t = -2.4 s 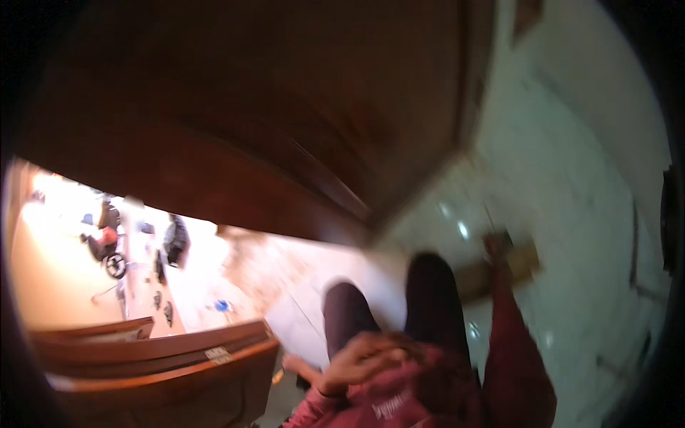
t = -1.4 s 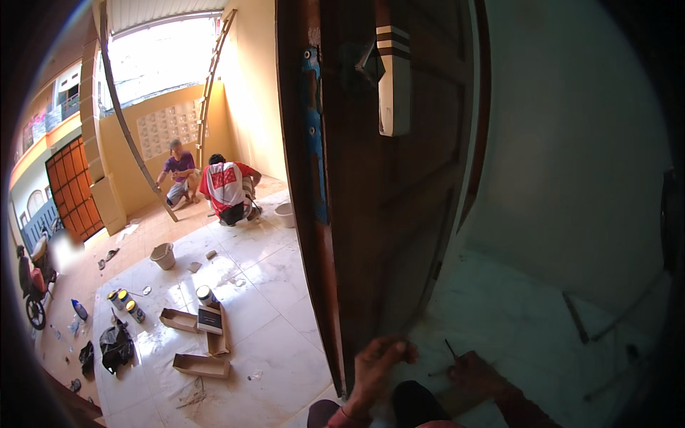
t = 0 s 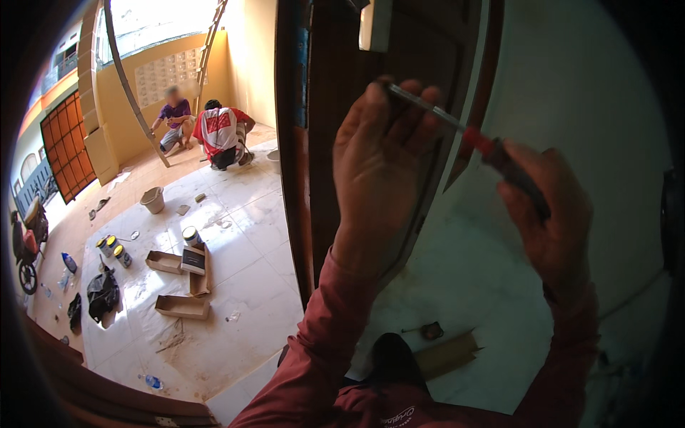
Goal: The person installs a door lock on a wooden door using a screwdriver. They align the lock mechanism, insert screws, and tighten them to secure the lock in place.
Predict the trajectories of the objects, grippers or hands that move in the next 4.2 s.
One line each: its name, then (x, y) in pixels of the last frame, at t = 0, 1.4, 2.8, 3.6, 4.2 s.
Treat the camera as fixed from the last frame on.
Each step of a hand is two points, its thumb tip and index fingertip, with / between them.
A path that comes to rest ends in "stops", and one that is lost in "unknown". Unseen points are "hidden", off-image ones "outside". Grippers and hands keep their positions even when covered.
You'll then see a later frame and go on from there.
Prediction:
red and clear handled screwdriver: (478, 141) (427, 18) (430, 12) (436, 16) (419, 9)
small dark screw: (383, 83) (334, 14) hidden hidden hidden
left hand: (360, 98)/(386, 87) (396, 37)/(407, 29) outside outside outside
right hand: (502, 186)/(510, 147) (471, 24)/outside (484, 13)/outside (498, 24)/(490, 12) (447, 17)/outside

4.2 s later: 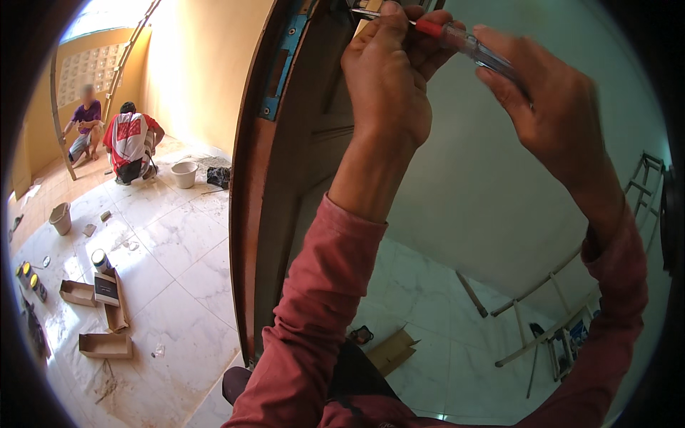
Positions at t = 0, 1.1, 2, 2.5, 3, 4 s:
brown wooden door with lock: (300, 171) (300, 171) (310, 160) (292, 165) stops
left hand: (390, 2)/(416, 8) (400, 6)/(426, 14) outside (428, 76)/(426, 72) (391, 9)/(415, 12) (385, 5)/(418, 16)
right hand: (481, 49)/(465, 10) (483, 65)/(464, 42) (463, 66)/(441, 28) (459, 47)/(455, 14) (479, 55)/(483, 40) (485, 67)/(481, 41)

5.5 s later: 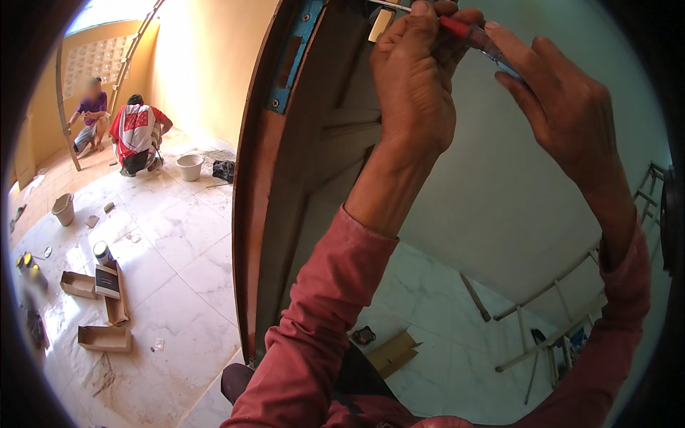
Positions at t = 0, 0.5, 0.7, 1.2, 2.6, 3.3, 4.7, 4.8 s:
left hand: outside/(444, 6) outside/(452, 13) outside/(447, 6) (420, 3)/(461, 24) (411, 2)/(444, 18) (421, 5)/(444, 21) (417, 6)/(453, 16) (431, 7)/(458, 16)
right hand: (502, 72)/(490, 21) (499, 48)/(488, 56) (502, 48)/(492, 32) (475, 51)/(484, 52) (504, 38)/(507, 75) (509, 40)/(503, 54) (503, 63)/(499, 29) (506, 54)/(503, 18)

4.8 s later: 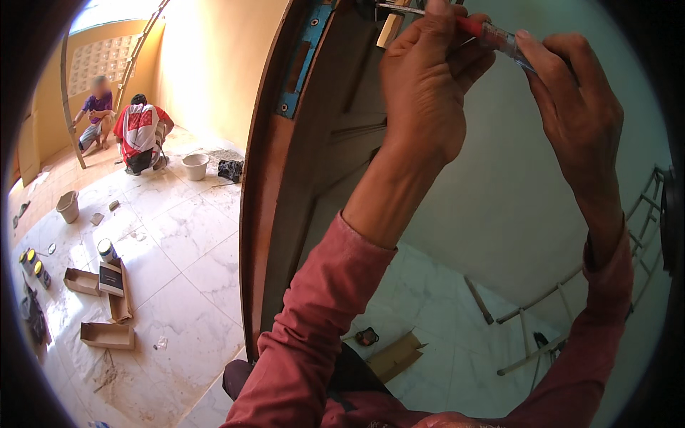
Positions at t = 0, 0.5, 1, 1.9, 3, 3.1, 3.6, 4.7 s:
red and clear handled screwdriver: (476, 29) (472, 29) (489, 38) (411, 21) (406, 358) (395, 372) (369, 363) (346, 361)
brown wooden door with lock: (312, 166) (312, 166) (337, 166) (319, 159) (238, 241) stops
left hand: (431, 7)/(461, 16) (442, 32)/(452, 41) (373, 21)/(361, 1) (337, 61)/(335, 30) (354, 346)/(351, 345) (354, 354)/(352, 354) (366, 356)/(361, 361) (353, 347)/(354, 354)
right hand: (511, 57)/(508, 18) (522, 67)/(509, 31) (479, 67)/(477, 57) (392, 21)/(381, 19) (402, 360)/(403, 361) (391, 372)/(391, 375) (365, 365)/(367, 362) (401, 367)/(399, 371)

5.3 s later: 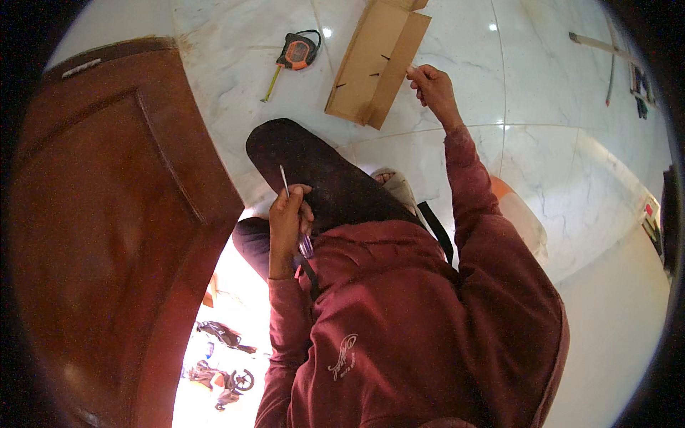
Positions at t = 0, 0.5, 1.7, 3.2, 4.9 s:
flat cardboard box with flaps: (378, 62) (379, 63) (402, 49) (391, 69) (391, 69)
right hand: (410, 70)/(411, 79) (406, 77)/(416, 61) (414, 65)/(427, 51) (398, 58)/(400, 51) (420, 128)/(422, 115)

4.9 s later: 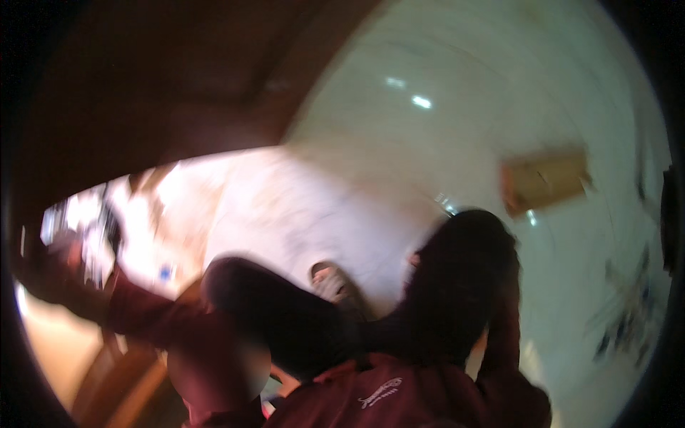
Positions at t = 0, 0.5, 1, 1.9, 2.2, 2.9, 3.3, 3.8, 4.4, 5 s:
red and clear handled screwdriver: hidden (212, 236) (224, 254) (226, 260) (224, 261) (226, 263) (236, 265) (200, 269) (232, 330) hidden
right hand: (487, 246)/(495, 237) (426, 289)/(413, 244) (187, 408)/(187, 393) (192, 142)/(202, 143) (152, 117)/(157, 112) (159, 130)/(160, 129) (189, 204)/(193, 200) (240, 281)/(246, 274) (234, 333)/(258, 295) unknown

